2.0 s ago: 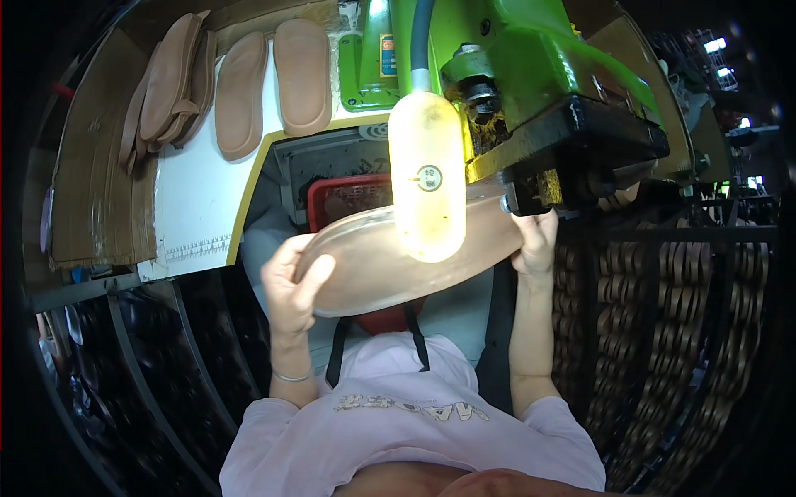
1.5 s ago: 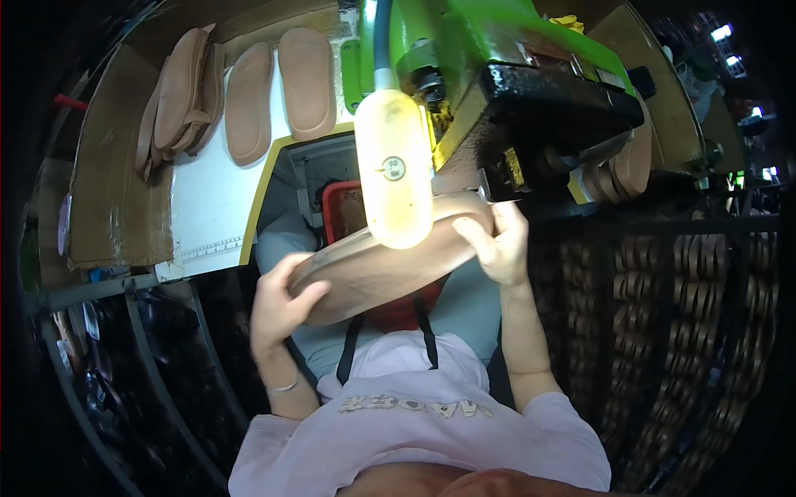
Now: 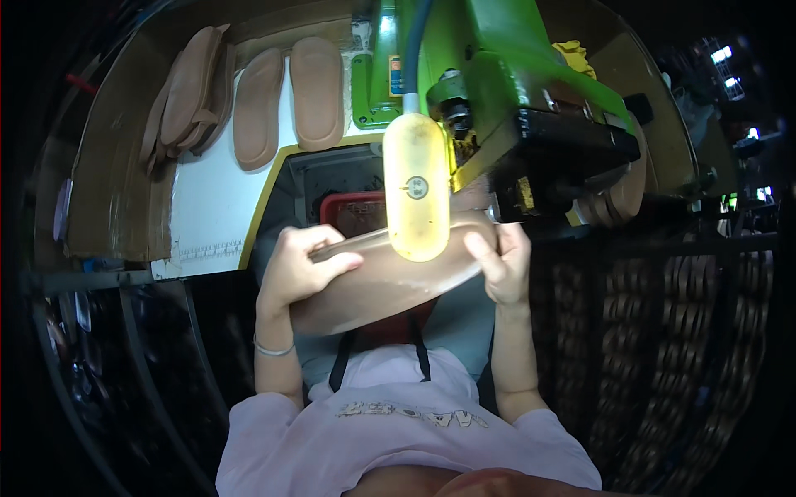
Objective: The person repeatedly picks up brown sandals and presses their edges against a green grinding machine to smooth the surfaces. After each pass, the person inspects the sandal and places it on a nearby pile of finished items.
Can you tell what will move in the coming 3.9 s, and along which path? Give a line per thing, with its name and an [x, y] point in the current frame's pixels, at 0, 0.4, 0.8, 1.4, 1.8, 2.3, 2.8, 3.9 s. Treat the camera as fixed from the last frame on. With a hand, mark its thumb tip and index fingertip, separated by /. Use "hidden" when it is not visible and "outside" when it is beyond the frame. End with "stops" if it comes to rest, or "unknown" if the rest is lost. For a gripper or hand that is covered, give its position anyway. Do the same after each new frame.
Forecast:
brown sandal sole: [392, 276] [417, 291] [449, 295] [457, 282] [475, 289] [469, 279] [468, 298] [453, 355]
left hand: [362, 257]/[348, 250] [411, 287]/[405, 258] [439, 254]/[436, 233] [442, 261]/[430, 232] [437, 254]/[431, 237] [435, 254]/[430, 232] [430, 247]/[429, 241] [422, 307]/[421, 265]
right hand: [474, 235]/[477, 219] [436, 239]/[446, 216] [470, 240]/[492, 227] [460, 330]/[468, 303] [526, 346]/[526, 336] [514, 332]/[516, 323] [506, 364]/[508, 353] [496, 383]/[490, 379]

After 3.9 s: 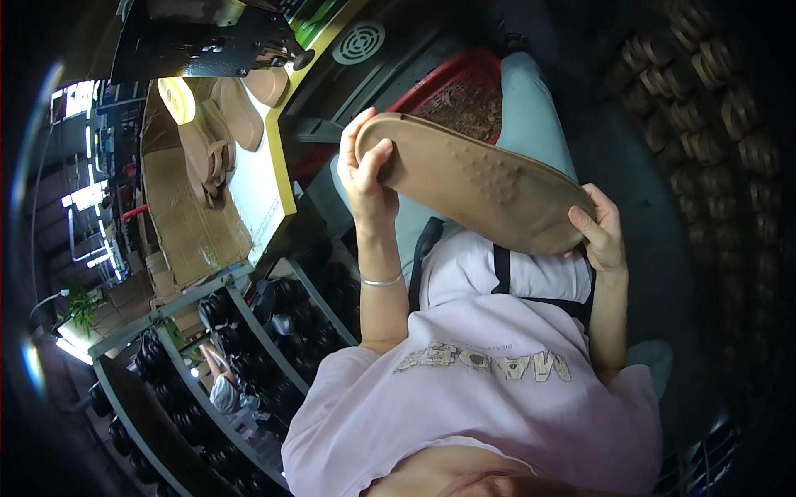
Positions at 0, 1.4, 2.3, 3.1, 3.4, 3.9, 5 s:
brown sandal sole: [475, 184] [409, 116] [390, 126] [400, 116] [366, 130] [370, 136] [206, 117]
left hand: [385, 145]/[372, 111] [376, 90]/[365, 80] [345, 105]/[343, 96] [356, 95]/[348, 86] [318, 122]/[309, 114] [341, 146]/[310, 133] [219, 142]/[213, 152]
right hand: [573, 207]/[571, 206] [486, 175]/[482, 165] [521, 209]/[516, 185] [534, 184]/[534, 169] [487, 158]/[484, 147] [445, 147]/[436, 138] [331, 92]/[330, 86]

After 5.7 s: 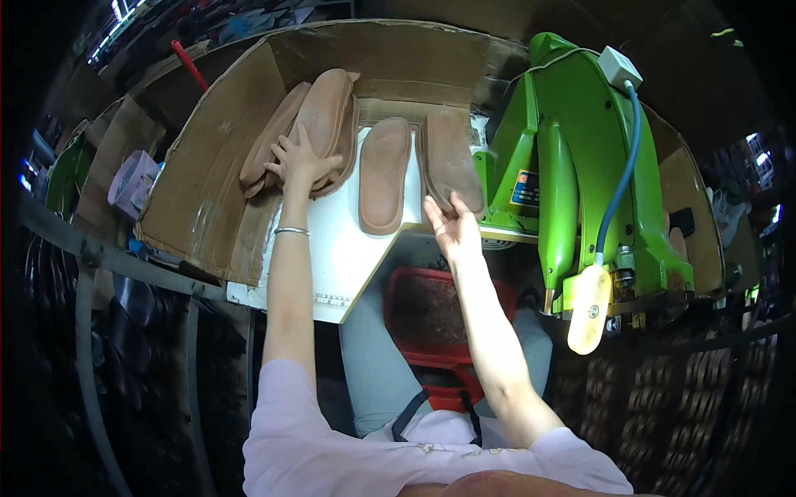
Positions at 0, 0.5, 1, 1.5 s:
brown sandal sole with untrimmed edge: [320, 122] [296, 197] [478, 361] [526, 366]
left hand: [340, 152]/[302, 121] [310, 261]/[303, 249] [461, 378]/[432, 339] [549, 339]/[544, 330]
right hand: [458, 197]/[449, 197] [415, 293]/[414, 263] [491, 396]/[489, 371] [479, 425]/[480, 404]

